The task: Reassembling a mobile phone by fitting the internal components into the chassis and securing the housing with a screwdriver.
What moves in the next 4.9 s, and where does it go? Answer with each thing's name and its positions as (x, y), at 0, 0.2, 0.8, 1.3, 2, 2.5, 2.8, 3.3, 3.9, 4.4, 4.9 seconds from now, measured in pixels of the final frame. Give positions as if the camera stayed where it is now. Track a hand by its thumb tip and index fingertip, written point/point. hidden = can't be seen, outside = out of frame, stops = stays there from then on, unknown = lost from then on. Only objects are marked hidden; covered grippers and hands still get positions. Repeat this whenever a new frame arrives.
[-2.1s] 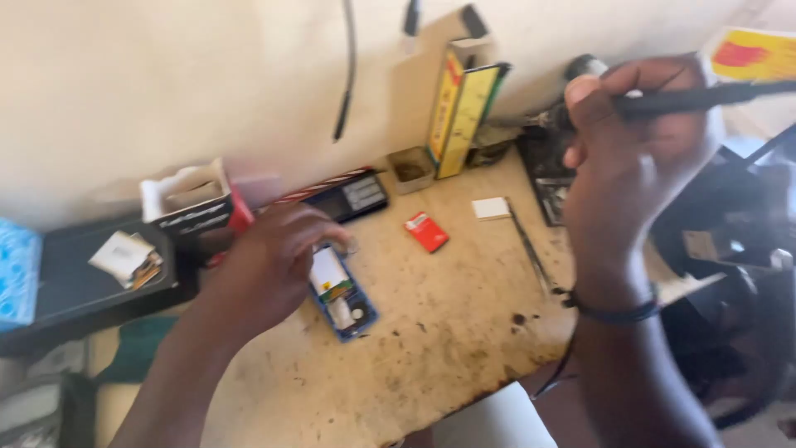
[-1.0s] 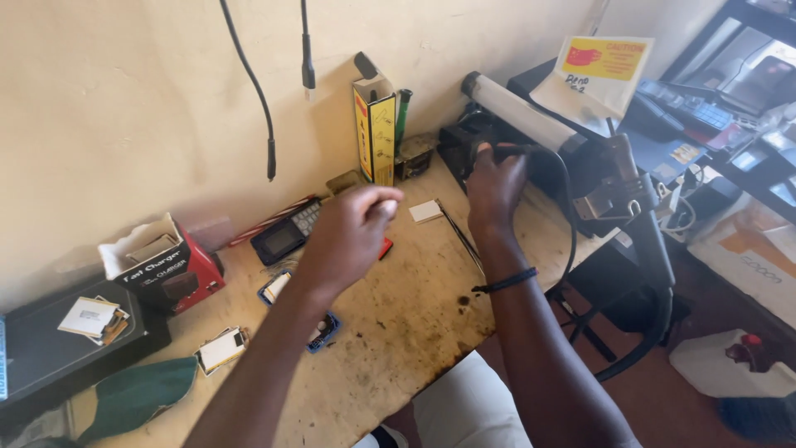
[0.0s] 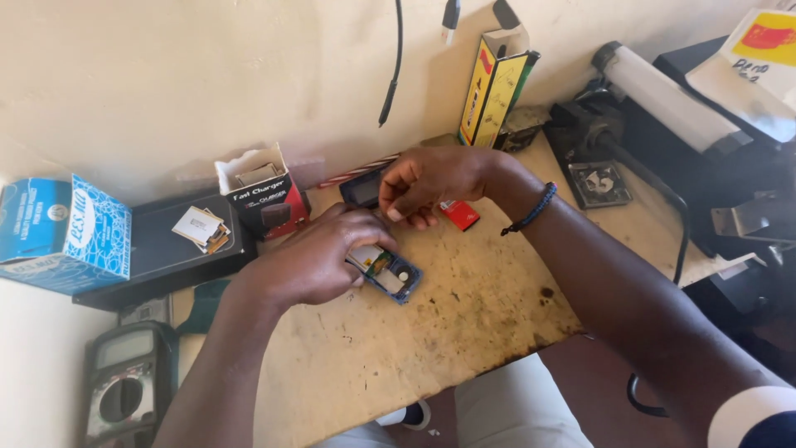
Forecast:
blue phone chassis with screen: (383, 269) (377, 247) (361, 226) (342, 206) (362, 195) (350, 208) (344, 203) (340, 198) (335, 198) (340, 203) (319, 199)
left hand: (362, 281)/(393, 254) (369, 275)/(383, 229) (367, 176)/(395, 206) (329, 148)/(364, 176) (320, 156)/(370, 176) (326, 155)/(385, 186) (333, 157)/(380, 180) (351, 179)/(377, 173) (347, 181)/(370, 175) (365, 204)/(374, 187) (380, 196)/(333, 153)
right hand: (391, 220)/(391, 215) (391, 213)/(389, 216) (372, 178)/(370, 173) (353, 258)/(352, 209) (359, 228)/(358, 213) (358, 175)/(353, 172) (366, 170)/(357, 163) (372, 159)/(360, 152) (370, 174)/(365, 151) (365, 192)/(356, 167) (468, 209)/(446, 190)

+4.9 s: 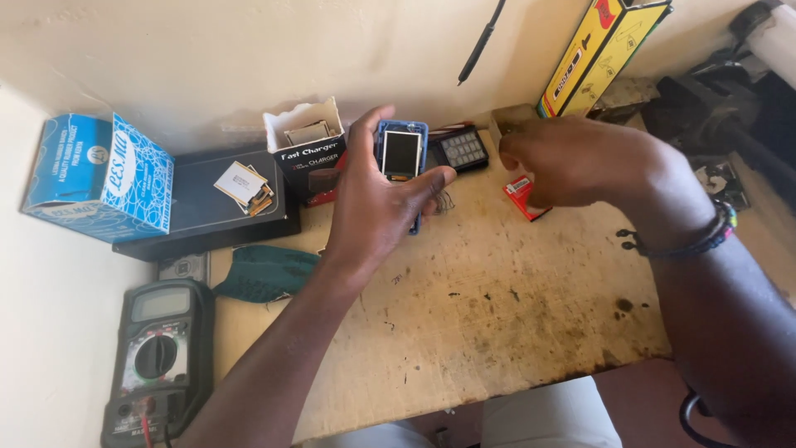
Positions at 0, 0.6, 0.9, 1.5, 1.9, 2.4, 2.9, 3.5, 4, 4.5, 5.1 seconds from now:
blue phone chassis with screen: (400, 172) (405, 180) (398, 186) (406, 189) (406, 190) (397, 188) (395, 187) (399, 180) (424, 162) (426, 157) (426, 147)
red phone battery: (526, 198) (518, 217) (480, 151) (406, 197) (410, 208) (397, 210) (394, 209) (414, 192) hidden hidden hidden
left hand: (451, 171)/(398, 115) (414, 134)/(415, 124) (382, 118)/(424, 127) (364, 120)/(423, 117) (367, 120)/(427, 118) (358, 117)/(416, 112) (354, 117)/(409, 111) (357, 120)/(388, 114) (416, 152)/(385, 97) (410, 156)/(403, 103) (413, 160)/(394, 94)
right hand: (543, 196)/(518, 170) (510, 211)/(498, 201) (493, 139)/(479, 119) (421, 184)/(424, 174) (425, 188)/(426, 188) (406, 191)/(410, 187) (398, 188)/(406, 192) (410, 224)/(392, 168) (448, 180)/(415, 148) (441, 172)/(414, 143) (444, 173)/(426, 139)

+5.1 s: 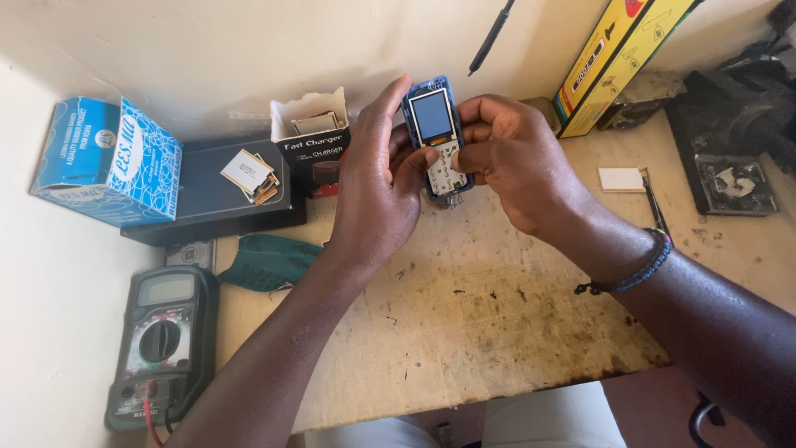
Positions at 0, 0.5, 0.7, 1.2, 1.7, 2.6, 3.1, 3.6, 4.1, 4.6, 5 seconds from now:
blue phone chassis with screen: (438, 138) (438, 139) (439, 139) (438, 139) (437, 140) (437, 141) (437, 140) (442, 128) (422, 128) (430, 147) (439, 147)
left hand: (424, 151)/(406, 81) (428, 150)/(415, 84) (428, 149)/(415, 84) (432, 149)/(418, 98) (429, 152)/(419, 100) (431, 149)/(420, 101) (430, 150)/(420, 100) (431, 144)/(401, 87) (428, 138)/(401, 82) (426, 150)/(409, 79) (432, 157)/(418, 82)
right hand: (456, 165)/(438, 129) (456, 164)/(438, 128) (456, 164)/(439, 129) (455, 168)/(437, 130) (455, 168)/(436, 131) (455, 168)/(438, 132) (455, 167)/(438, 131) (460, 159)/(447, 115) (423, 177)/(427, 128) (452, 142)/(439, 135) (451, 151)/(455, 158)

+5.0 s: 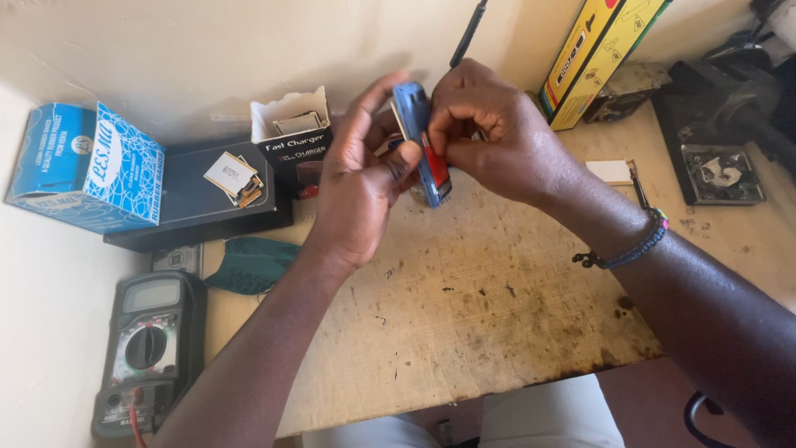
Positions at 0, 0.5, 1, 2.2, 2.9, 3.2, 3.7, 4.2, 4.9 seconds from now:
blue phone chassis with screen: (422, 144) (412, 139) (418, 142) (460, 223) (448, 233) stops
red phone battery: (435, 162) (426, 154) (440, 163) (527, 200) stops
left hand: (415, 154)/(399, 79) (407, 141)/(387, 71) (416, 152)/(401, 76) (451, 255)/(483, 212) (428, 250)/(446, 242) (430, 262)/(442, 234) (427, 162)/(423, 153) (315, 110)/(454, 78) (408, 131)/(413, 139)
right hand: (435, 148)/(438, 155) (440, 128)/(421, 123) (473, 140)/(466, 135) (510, 155)/(492, 181) (523, 178)/(526, 192) (514, 185)/(519, 199) (440, 118)/(467, 146) (392, 208)/(366, 105) (481, 85)/(449, 96)

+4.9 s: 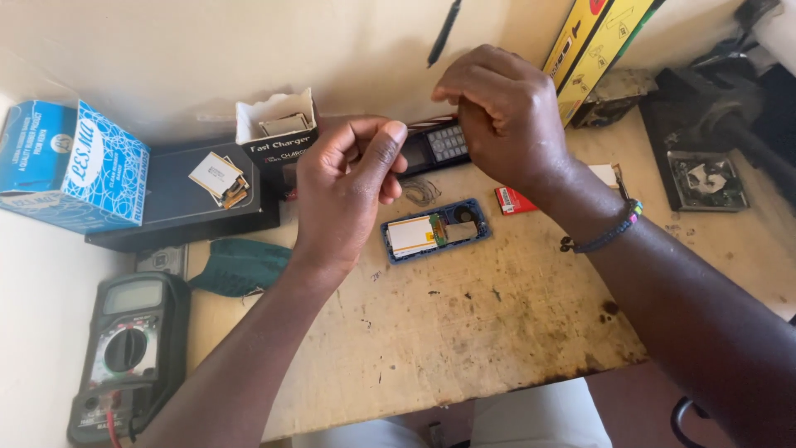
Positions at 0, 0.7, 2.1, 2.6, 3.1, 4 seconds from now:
blue phone chassis with screen: (434, 230) (434, 230) (434, 230) (435, 234) (436, 235) (440, 147)
left hand: (397, 132)/(403, 140) (407, 144)/(416, 150) (431, 191)/(421, 204) (426, 279)/(417, 214) (421, 276)/(415, 217) (466, 176)/(405, 152)
right hand: (472, 88)/(439, 97) (467, 107)/(446, 124) (483, 120)/(455, 133) (472, 123)/(457, 142) (471, 129)/(455, 143) (447, 89)/(435, 91)

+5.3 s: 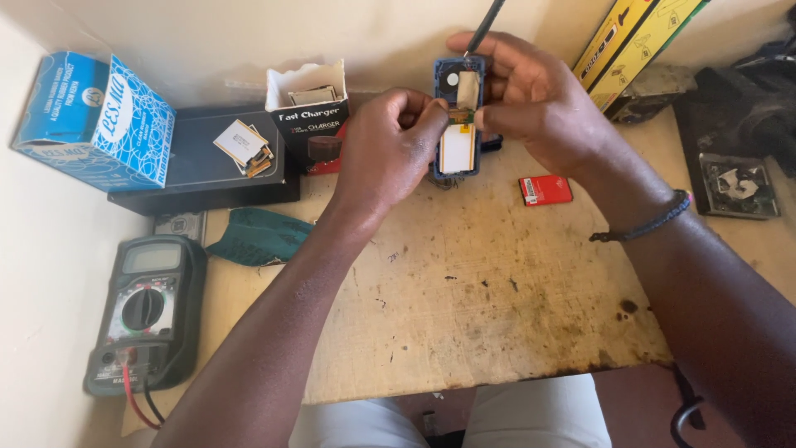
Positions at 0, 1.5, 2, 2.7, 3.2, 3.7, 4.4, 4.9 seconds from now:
blue phone chassis with screen: (459, 118) (449, 116) (467, 128) (466, 130) (462, 135) (416, 103) (410, 101) (434, 130)
black phone front cover with keypad: hidden hidden hidden hidden hidden (461, 127) (486, 95) (454, 95)
left hand: (439, 105)/(440, 129) (427, 104)/(445, 109) (446, 111)/(471, 109) (446, 114)/(466, 113) (456, 98)/(458, 115) (417, 98)/(411, 76) (410, 100)/(409, 92) (386, 65)/(415, 60)
right hand: (482, 122)/(450, 47) (464, 109)/(456, 119) (469, 77)/(461, 66) (462, 81)/(469, 80) (455, 85)/(458, 78) (464, 134)/(458, 108) (487, 109)/(498, 92) (467, 134)/(480, 120)

